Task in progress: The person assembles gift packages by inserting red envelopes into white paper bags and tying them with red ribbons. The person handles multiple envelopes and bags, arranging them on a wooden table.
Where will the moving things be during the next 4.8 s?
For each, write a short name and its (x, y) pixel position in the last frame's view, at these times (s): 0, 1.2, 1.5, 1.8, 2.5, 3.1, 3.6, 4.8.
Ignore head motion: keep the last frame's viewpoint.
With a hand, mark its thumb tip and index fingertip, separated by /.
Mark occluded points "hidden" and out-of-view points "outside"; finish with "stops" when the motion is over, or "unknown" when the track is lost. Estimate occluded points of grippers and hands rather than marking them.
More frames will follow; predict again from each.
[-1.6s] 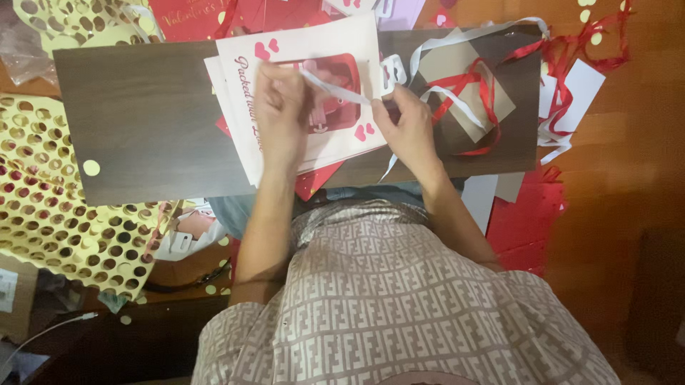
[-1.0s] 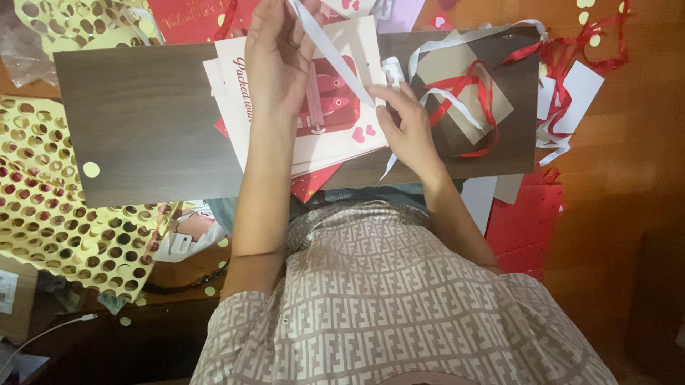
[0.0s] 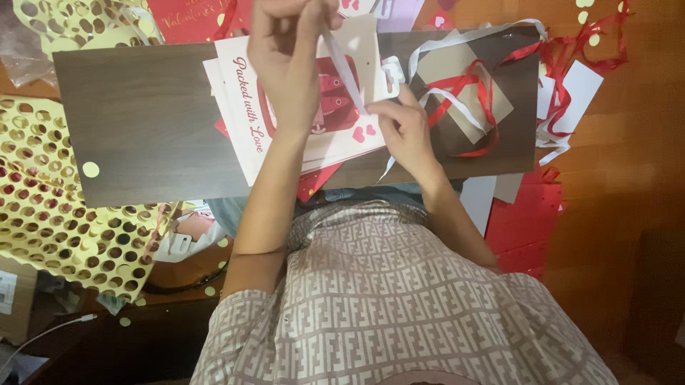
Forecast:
white Packed with Love gift bag: (306, 99) (297, 101) (296, 101) (299, 100) (305, 101) (304, 101) (306, 91) (300, 51)
white ribbon: (342, 70) (358, 114) (353, 116) (359, 114) (350, 124) (409, 56) (404, 57) (319, 86)
left hand: (311, 9)/(307, 12) (358, 65)/(355, 62) (357, 65)/(354, 63) (362, 66)/(359, 64) (352, 54)/(358, 54) (377, 97)/(358, 61) (366, 104)/(357, 53) (318, 121)/(334, 88)
right hand: (383, 113)/(369, 106) (381, 83)/(376, 53) (390, 66)/(382, 48) (375, 76)/(369, 54) (385, 72)/(387, 64) (474, 38)/(469, 32) (475, 44)/(471, 36) (360, 144)/(360, 119)

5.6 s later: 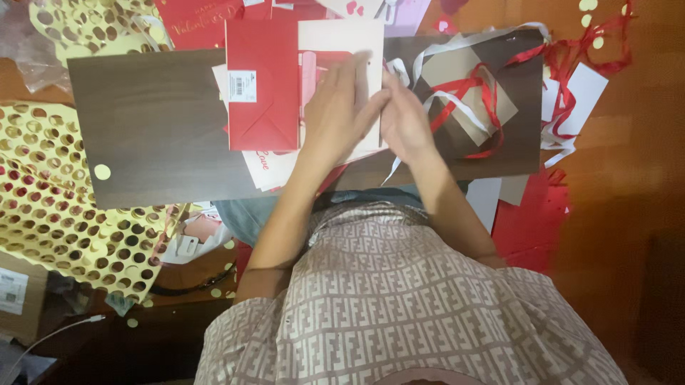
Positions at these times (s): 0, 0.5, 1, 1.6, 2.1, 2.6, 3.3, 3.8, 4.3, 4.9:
white Packed with Love gift bag: (305, 84) (303, 84) (302, 82) (309, 71) (310, 70) (312, 72) (315, 71) (314, 70) stops
white ribbon: (476, 38) (476, 38) (469, 47) (428, 65) (440, 64) (430, 88) (327, 58) (325, 70) (335, 112) (346, 103)
left hand: (384, 96)/(365, 50) (378, 95)/(368, 53) (379, 111)/(356, 68) (357, 85)/(361, 75) (363, 94)/(368, 83) (351, 85)/(352, 85) (281, 35)/(281, 35) (300, 20)/(299, 22) (361, 47)/(364, 47) (362, 52)/(363, 48)
right hand: (394, 80)/(370, 69) (415, 95)/(408, 76) (413, 77)/(416, 74) (373, 88)/(379, 86) (377, 92)/(377, 89) (381, 89)/(386, 92) (390, 90)/(383, 78) (384, 112)/(364, 101) (392, 71)/(390, 49) (384, 64)/(381, 47)

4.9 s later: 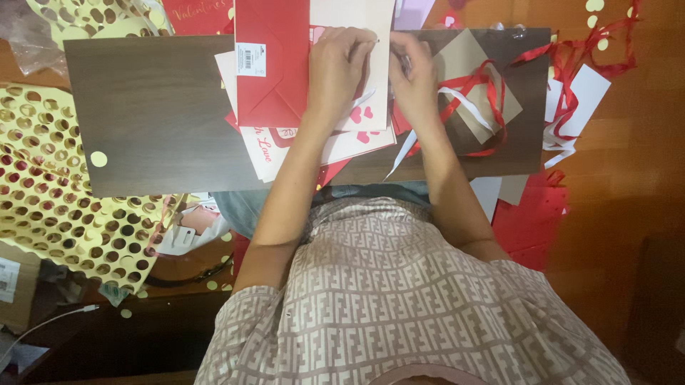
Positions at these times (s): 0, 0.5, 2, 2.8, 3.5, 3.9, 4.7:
white Packed with Love gift bag: (312, 59) (311, 60) (319, 68) (323, 64) (323, 65) (328, 64) (350, 16)
white ribbon: (362, 99) (368, 97) (411, 45) (395, 86) (393, 79) (390, 72) hidden
left hand: (368, 43)/(369, 39) (373, 42)/(372, 41) (375, 40)/(381, 37) (382, 69)/(380, 27) (383, 75)/(392, 35) (383, 71)/(389, 27) (375, 61)/(373, 31)
right hand: (390, 57)/(387, 38) (388, 54)/(383, 38) (446, 44)/(446, 45) (404, 76)/(402, 81) (381, 87)/(378, 74) (415, 71)/(418, 57) (426, 4)/outside

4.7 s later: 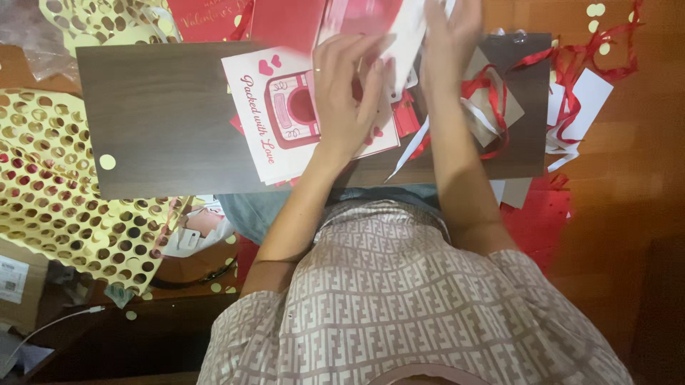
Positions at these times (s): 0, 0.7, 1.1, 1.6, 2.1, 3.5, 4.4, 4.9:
white Packed with Love gift bag: (353, 24) (360, 9) (360, 9) (360, 9) (360, 9) hidden hidden hidden
white Packed with Love gift bag: (306, 111) (306, 111) (306, 111) (306, 111) (308, 106) (316, 58) (319, 65) (320, 64)
white ribbon: (415, 142) (415, 142) (415, 142) (430, 101) (404, 117) (390, 82) (397, 101) (393, 103)
left hand: (377, 66)/(375, 38) (393, 106)/(378, 47) (384, 105)/(372, 55) (385, 105)/(378, 66) (386, 109)/(383, 68) (374, 74)/(371, 70) (369, 92)/(372, 83) (366, 80)/(368, 80)
right hand: (427, 12)/outside (434, 37)/(435, 18) (413, 145)/(404, 125) (396, 163)/(399, 157) (388, 111)/(389, 98) (399, 78)/(390, 76) (384, 93)/(384, 89) (381, 94)/(383, 91)

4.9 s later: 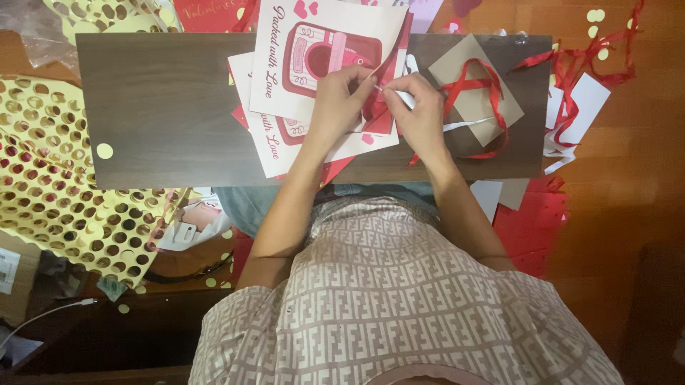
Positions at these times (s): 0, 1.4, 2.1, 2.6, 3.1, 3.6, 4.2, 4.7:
white ribbon: (407, 99) (404, 91) (402, 94) (401, 95) (371, 71) (347, 48) (354, 67) (363, 105)
left hand: (373, 77)/(374, 77) (373, 86)/(375, 77) (371, 99)/(379, 71) (373, 95)/(381, 82) (352, 61)/(350, 66) (297, 24)/(304, 24) (321, 11)/outside (370, 41)/(372, 33)
right hand: (387, 92)/(389, 89) (387, 82)/(392, 81) (385, 92)/(388, 87) (387, 94)/(388, 89) (391, 85)/(395, 87) (393, 88)/(386, 71) (398, 101)/(385, 100) (390, 90)/(407, 47)

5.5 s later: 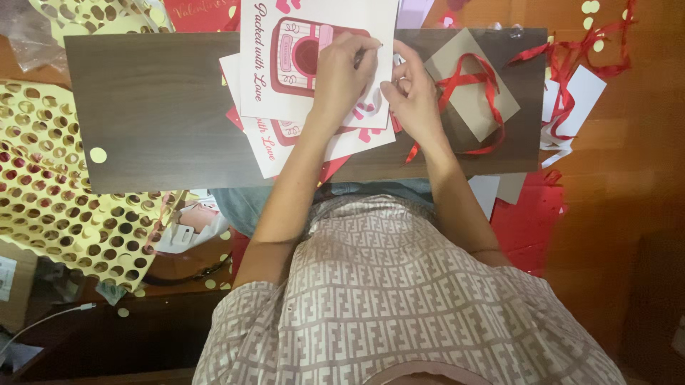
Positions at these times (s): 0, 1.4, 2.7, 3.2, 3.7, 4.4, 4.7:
white ribbon: (369, 105) (365, 95) (407, 65) (381, 62) (379, 73) (376, 94) (375, 105)
left hand: (371, 52)/(374, 43) (372, 52)/(368, 33) (383, 71)/(372, 29) (366, 72)/(375, 32) (375, 105)/(396, 68) (362, 113)/(390, 74) (346, 102)/(372, 59)
right hand: (385, 86)/(394, 43) (386, 45)/(385, 42) (456, 40)/(448, 36) (373, 104)/(368, 98) (372, 117)/(374, 104) (378, 114)/(375, 99) (381, 143)/(389, 108)

